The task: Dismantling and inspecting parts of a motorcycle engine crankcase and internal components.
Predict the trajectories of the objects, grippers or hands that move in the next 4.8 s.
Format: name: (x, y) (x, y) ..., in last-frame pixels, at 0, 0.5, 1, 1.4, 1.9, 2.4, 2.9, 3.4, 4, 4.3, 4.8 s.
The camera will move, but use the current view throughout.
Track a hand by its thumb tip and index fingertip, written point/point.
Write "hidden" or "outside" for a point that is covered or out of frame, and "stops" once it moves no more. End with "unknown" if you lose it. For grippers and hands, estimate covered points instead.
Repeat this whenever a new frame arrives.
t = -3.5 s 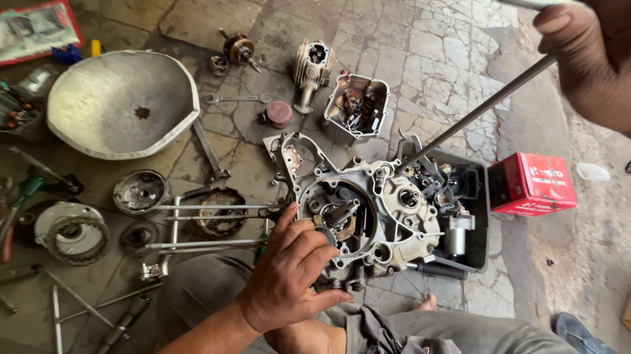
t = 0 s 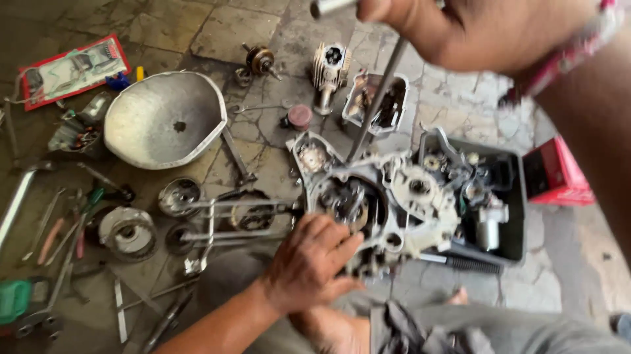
steel T-handle socket wrench: hidden hidden (565, 189) (547, 191) (522, 212) (509, 220) (511, 216) (510, 239) (577, 210) (564, 199) (581, 199)
left hand: (359, 286)/(358, 234) (359, 290)/(359, 229) (453, 258)/(447, 234) (435, 254)/(421, 240) (427, 263)/(419, 239) (356, 286)/(361, 233) (361, 282)/(358, 230) (353, 282)/(351, 233) (349, 281)/(352, 232) (354, 277)/(355, 231) (364, 280)/(350, 231)

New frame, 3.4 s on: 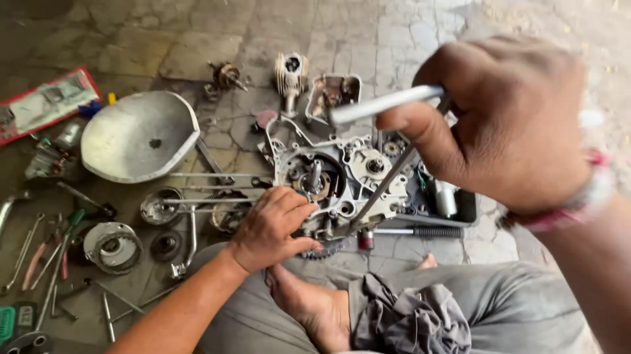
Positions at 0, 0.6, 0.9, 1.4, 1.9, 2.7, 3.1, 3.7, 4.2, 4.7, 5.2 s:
steel T-handle socket wrench: (402, 162) (472, 154) (468, 151) (471, 144) (474, 143) (472, 95) (427, 77) (452, 110) (468, 106) (480, 117) (444, 105)
aluminium engine crankcase: (335, 182) (329, 187) (332, 185) (332, 184) (330, 182) (328, 177) (329, 171) stops
left hand: (317, 250)/(311, 207) (313, 250)/(311, 205) (317, 247)/(313, 204) (326, 248)/(309, 205) (326, 252)/(308, 207) (323, 242)/(306, 202) (326, 242)/(308, 201) stops
right hand: (378, 119)/(432, 100) (513, 80)/(549, 94) (500, 92)/(533, 95) (497, 135)/(493, 95) (531, 143)/(524, 107) (507, 28)/(527, 30) (454, 19)/(483, 17) (490, 81)/(504, 49) (514, 86)/(506, 60) (492, 72)/(493, 72) (467, 73)/(487, 68)

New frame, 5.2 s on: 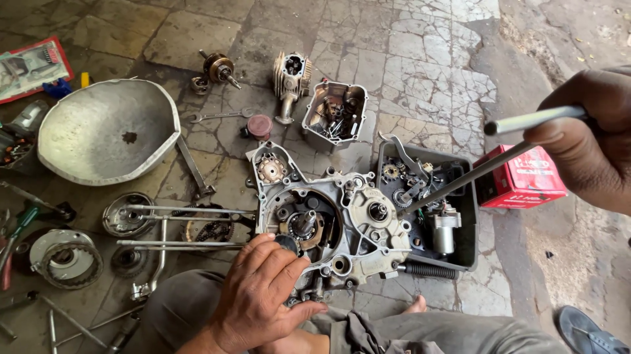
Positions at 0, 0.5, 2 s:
aluminium engine crankcase: (331, 225) (313, 223) (288, 288)
left hand: (321, 313)/(304, 261) (317, 307)/(302, 260) (269, 345)/(216, 301)
right hand: (524, 142)/(545, 132) (529, 95)/(545, 110) unknown

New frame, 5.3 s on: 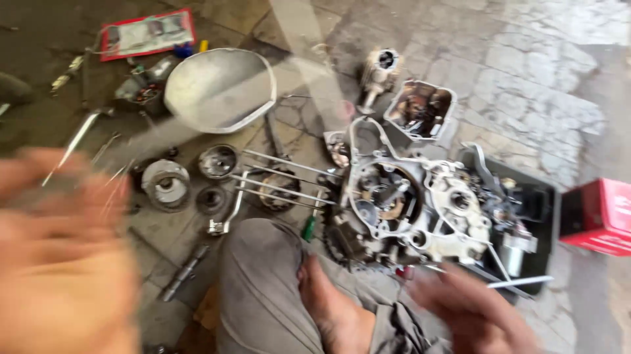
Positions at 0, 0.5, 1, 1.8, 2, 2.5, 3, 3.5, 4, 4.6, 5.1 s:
steel T-handle wrench with larger socket: (187, 123) (546, 270) (601, 124) (580, 107) (570, 104) (564, 101) (552, 96) (548, 98) (558, 104) (546, 89) (547, 123)
left hand: (17, 224)/(31, 197) (413, 282)/(406, 269) (291, 291)/(288, 281) (278, 275)/(280, 272) (278, 275)/(281, 272) (276, 273)/(280, 269) (276, 270)/(279, 268) (275, 270)/(278, 268) (275, 270)/(279, 268) (276, 270)/(280, 266) (288, 282)/(285, 268)
right hand: (501, 324)/(463, 278) (548, 267)/(534, 241) (613, 110)/(619, 82) (526, 127)/(525, 114) (521, 116)/(526, 110) (518, 108)/(522, 109) (526, 107)/(520, 92) (525, 106)/(514, 95) (527, 109)/(518, 100) (515, 98)/(520, 98) outside/(622, 26)

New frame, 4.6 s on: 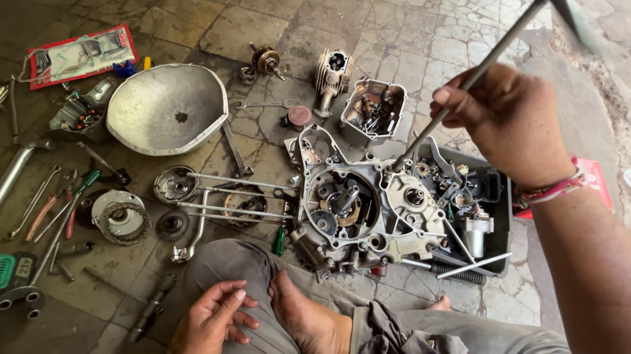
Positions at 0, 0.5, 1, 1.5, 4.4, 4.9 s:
steel T-handle wrench with larger socket: (473, 80) (480, 116) (464, 106) (475, 80) hidden hidden
aluminium engine crankcase: (366, 206) (366, 206) (365, 218) (361, 210) (361, 201) (363, 199)
left hand: (240, 291)/(245, 285) (252, 303)/(248, 288) (368, 266)/(343, 217) (369, 267)/(340, 226) (270, 201)/(240, 167) (274, 201)/(246, 165)
right hand: (441, 95)/(448, 93) (553, 21)/(524, 19) (492, 29)/(520, 31) (495, 15)/(463, 28) unknown

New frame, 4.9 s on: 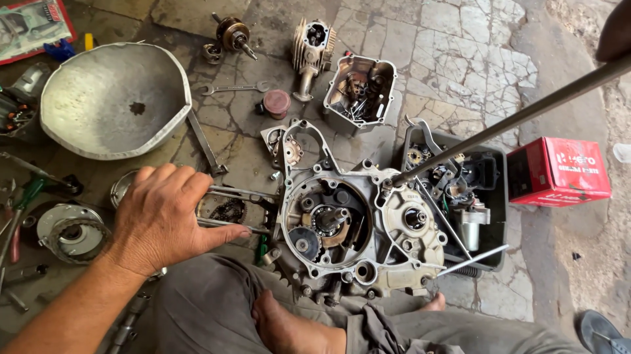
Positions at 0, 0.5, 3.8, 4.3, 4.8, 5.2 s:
aluminium engine crankcase: (355, 223) (357, 233) (358, 239) (358, 239) (358, 239) (366, 242)
left hand: (245, 236)/(206, 190) (243, 242)/(205, 188) (269, 327)/(219, 273) (243, 344)/(208, 307) (330, 285)/(302, 231) (359, 230)/(360, 216)

